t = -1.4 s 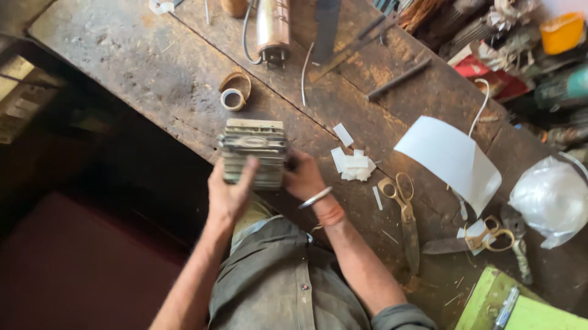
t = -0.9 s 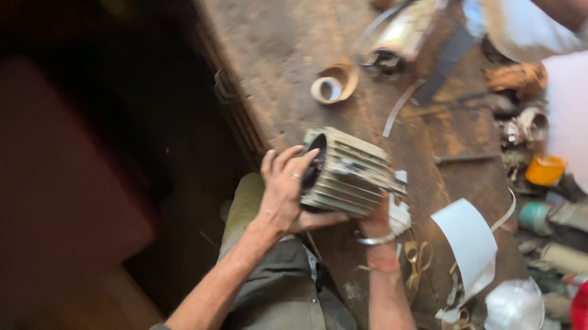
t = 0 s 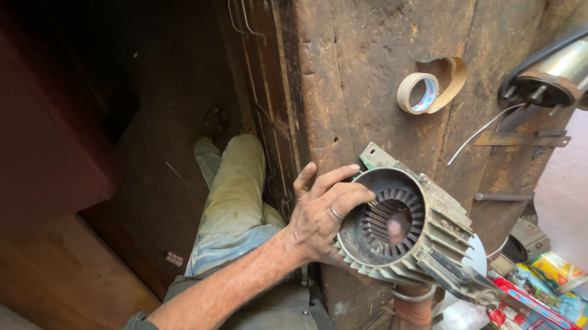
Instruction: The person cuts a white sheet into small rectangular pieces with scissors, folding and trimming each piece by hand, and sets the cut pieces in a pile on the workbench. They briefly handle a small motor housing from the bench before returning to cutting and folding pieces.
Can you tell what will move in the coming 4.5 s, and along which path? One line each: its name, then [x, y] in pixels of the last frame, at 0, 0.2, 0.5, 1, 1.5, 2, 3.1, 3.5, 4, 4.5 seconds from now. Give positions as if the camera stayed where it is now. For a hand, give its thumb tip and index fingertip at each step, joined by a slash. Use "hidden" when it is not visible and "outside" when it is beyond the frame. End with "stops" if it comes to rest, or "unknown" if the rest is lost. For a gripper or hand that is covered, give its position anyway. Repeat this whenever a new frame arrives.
finned grey-green motor housing: [404, 225] [403, 223] [402, 223] [401, 222] [381, 202] [364, 180] [363, 166] [356, 162] [355, 161] [365, 173]
left hand: [378, 276]/[373, 192] [383, 265]/[373, 197] [380, 267]/[379, 195] [373, 263]/[379, 203] [377, 255]/[379, 181] [376, 212]/[383, 153] [379, 199]/[376, 128] [383, 133]/[377, 130] [357, 150]/[347, 142] [385, 162]/[384, 148]

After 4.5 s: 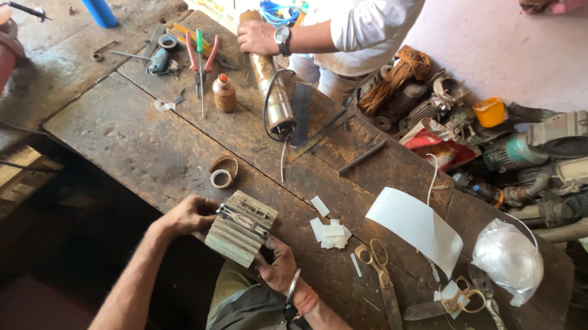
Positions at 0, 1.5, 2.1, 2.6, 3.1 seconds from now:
small white rectangular sheet piece: hidden [281, 315] [289, 308] [280, 313] [305, 285]
left hand: [244, 215]/[251, 209] outside/[256, 326] [276, 324]/[281, 317] [274, 322]/[273, 315] [267, 309]/[269, 303]
right hand: [245, 245]/[238, 228] outside/[293, 312] [287, 319]/[287, 311] [279, 321]/[278, 311] [312, 289]/[308, 280]

